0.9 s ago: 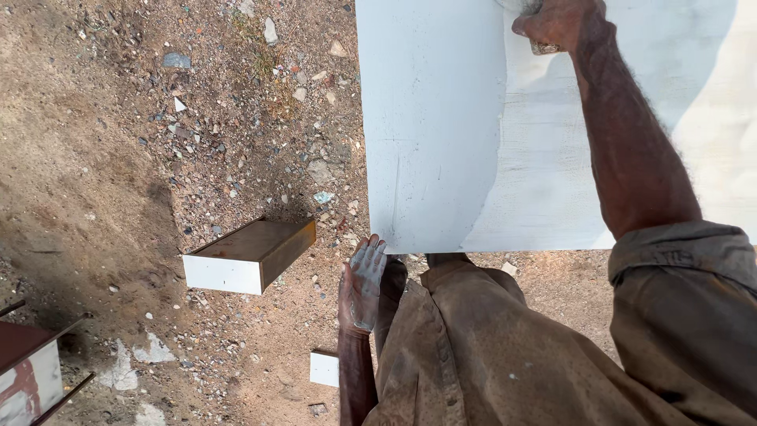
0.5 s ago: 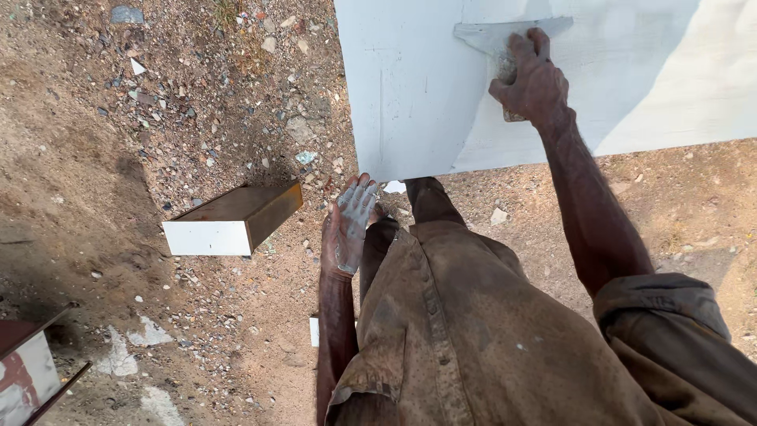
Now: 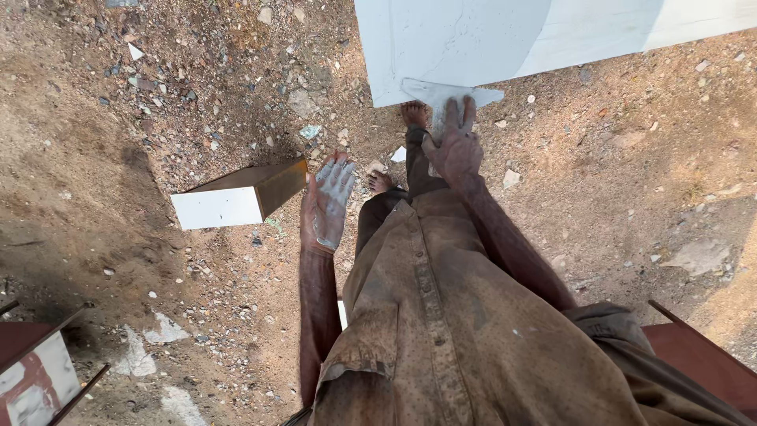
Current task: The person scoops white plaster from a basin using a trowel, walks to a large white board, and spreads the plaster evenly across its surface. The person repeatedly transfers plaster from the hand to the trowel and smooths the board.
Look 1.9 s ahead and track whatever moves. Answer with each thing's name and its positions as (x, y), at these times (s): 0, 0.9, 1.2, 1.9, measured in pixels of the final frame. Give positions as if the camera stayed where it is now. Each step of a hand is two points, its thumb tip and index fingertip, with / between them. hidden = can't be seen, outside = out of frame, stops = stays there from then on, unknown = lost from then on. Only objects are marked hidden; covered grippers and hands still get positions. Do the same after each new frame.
plaster-covered trowel: (447, 109) (400, 75) (394, 38) outside
left hand: (310, 176)/(333, 157) (227, 72)/outside outside (280, 129)/(306, 122)
right hand: (427, 137)/(459, 95) (418, 113)/(397, 53) (415, 48)/(388, 27) outside

